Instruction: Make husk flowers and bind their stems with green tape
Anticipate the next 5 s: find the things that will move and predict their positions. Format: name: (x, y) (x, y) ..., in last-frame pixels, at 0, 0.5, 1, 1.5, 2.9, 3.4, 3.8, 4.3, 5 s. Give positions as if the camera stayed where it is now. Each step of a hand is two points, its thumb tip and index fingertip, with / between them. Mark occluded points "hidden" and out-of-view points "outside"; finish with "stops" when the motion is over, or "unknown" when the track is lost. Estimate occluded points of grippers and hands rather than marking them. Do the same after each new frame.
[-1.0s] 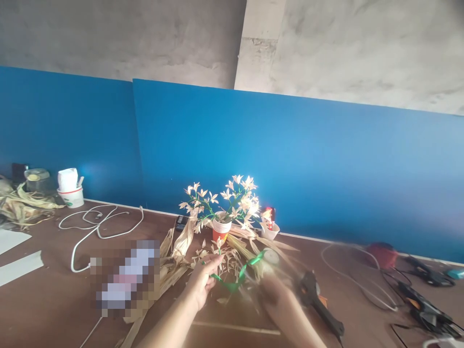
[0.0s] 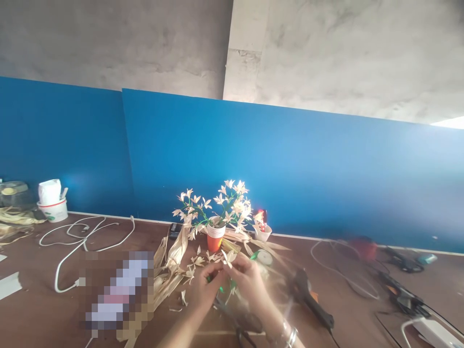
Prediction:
pale husk flower on a thin stem: (228, 258) (226, 255) (225, 256) (225, 256) (203, 252) hidden hidden hidden hidden
green tape strip: (229, 292) (229, 292) (229, 292) (229, 292) (230, 276) (241, 300) (229, 309) (235, 319) (235, 319)
left hand: (225, 268)/(228, 267) (225, 266)/(226, 270) (226, 269)/(228, 276) (227, 268)/(230, 277) (209, 254)/(211, 254) (228, 311)/(235, 321) (217, 262)/(229, 290) (213, 266)/(217, 268) (199, 247)/(201, 249)
right hand: (224, 263)/(222, 270) (222, 261)/(224, 268) (220, 262)/(225, 269) (221, 263)/(224, 269) (229, 252)/(234, 264) (227, 255)/(229, 263) (226, 263)/(223, 267) (226, 260)/(223, 264) (224, 289)/(215, 283)

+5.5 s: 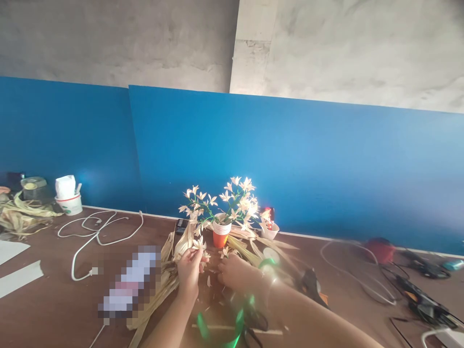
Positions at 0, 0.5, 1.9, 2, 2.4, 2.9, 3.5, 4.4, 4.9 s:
pale husk flower on a thin stem: (199, 245) (198, 244) (208, 253) (208, 253) (207, 252) (206, 253) (208, 254) (210, 255) (212, 255)
left hand: (205, 246)/(204, 252) (201, 243)/(201, 245) (210, 257)/(211, 252) (211, 256)/(209, 258) (208, 255)/(207, 256) (209, 257)/(207, 259) (210, 257)/(207, 259) (212, 259)/(211, 260) (213, 260)/(212, 262)
right hand: (227, 281)/(227, 284) (229, 269)/(225, 273) (227, 269)/(218, 268) (228, 268)/(219, 268) (228, 267)/(221, 267) (229, 270)/(220, 270) stops

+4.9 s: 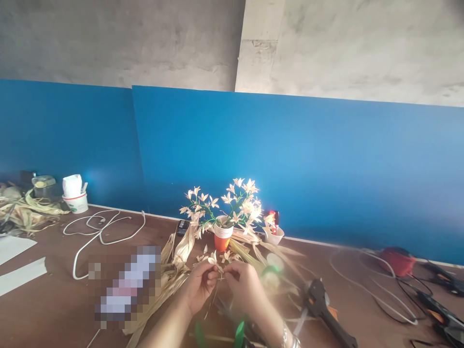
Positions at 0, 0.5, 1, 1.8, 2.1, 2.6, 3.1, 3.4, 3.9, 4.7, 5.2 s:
pale husk flower on a thin stem: (212, 259) (215, 251) (220, 254) (226, 259) (221, 257) (226, 260) (226, 258) (228, 256) stops
left hand: (214, 264)/(213, 267) (221, 258)/(219, 265) (223, 261)/(221, 269) (229, 267)/(226, 267) (222, 263)/(223, 266) (228, 268)/(229, 272) (231, 267)/(229, 276) (232, 267)/(231, 273) (229, 265)/(227, 270) (228, 265)/(228, 270) (228, 269)/(229, 272)
right hand: (229, 275)/(221, 278) (219, 267)/(220, 270) (219, 267)/(216, 270) (221, 264)/(225, 269) (228, 263)/(226, 258) (231, 256)/(232, 268) (225, 268)/(226, 276) (225, 262)/(229, 268) (226, 260)/(226, 267) (230, 264)/(229, 263) (252, 266)/(247, 278)

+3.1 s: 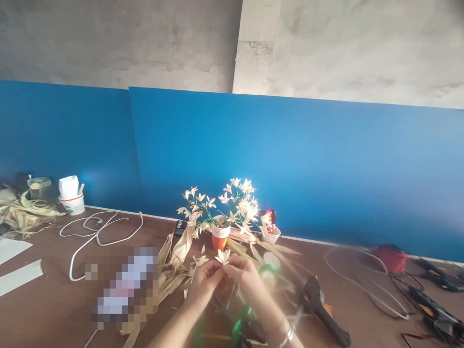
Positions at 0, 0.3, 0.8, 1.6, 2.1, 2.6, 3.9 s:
black hot glue gun: (318, 304) (318, 304) (318, 304) (318, 304) (318, 304) (321, 299) (245, 285)
right hand: (222, 266)/(223, 275) (222, 261)/(226, 267) (223, 259)/(223, 266) (226, 262)/(226, 262) (249, 265)/(244, 277) (317, 308)/(314, 295) (239, 292)/(239, 295)

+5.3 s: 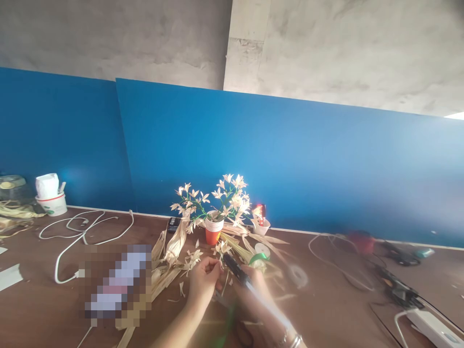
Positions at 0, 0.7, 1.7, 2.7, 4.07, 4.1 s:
pale husk flower on a thin stem: (223, 249) (222, 248) (221, 248) (222, 248) (203, 233) (203, 234)
black hot glue gun: (239, 273) (237, 272) (239, 273) (238, 273) (299, 287) (299, 287)
left hand: (221, 262)/(221, 267) (221, 262)/(220, 268) (218, 262)/(218, 269) (221, 259)/(220, 268) (207, 247)/(205, 250) (207, 247)/(205, 250)
right hand: (237, 281)/(237, 285) (232, 280)/(234, 286) (236, 281)/(238, 287) (234, 281)/(236, 285) (314, 306)/(303, 288) (316, 307)/(304, 287)

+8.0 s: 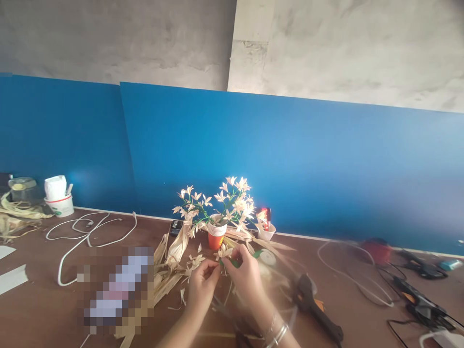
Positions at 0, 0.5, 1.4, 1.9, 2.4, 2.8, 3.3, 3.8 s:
pale husk flower on a thin stem: (224, 252) (223, 252) (222, 251) (222, 257) (225, 262) (226, 262) (218, 249) (219, 251)
green tape strip: (232, 263) (231, 263) (228, 267) (229, 275) (230, 282) (229, 280) (232, 264) (225, 258)
left hand: (222, 265)/(221, 272) (221, 262)/(220, 272) (218, 257)/(216, 273) (220, 267)/(217, 280) (223, 274)/(216, 287) (224, 274)/(216, 288) (218, 259)/(219, 269) (218, 258)/(214, 263)
right hand: (228, 259)/(234, 262) (229, 261)/(232, 261) (224, 260)/(228, 255) (223, 264)/(226, 267) (225, 271)/(229, 266) (224, 269)/(228, 265) (223, 259)/(220, 262) (228, 259)/(229, 262)

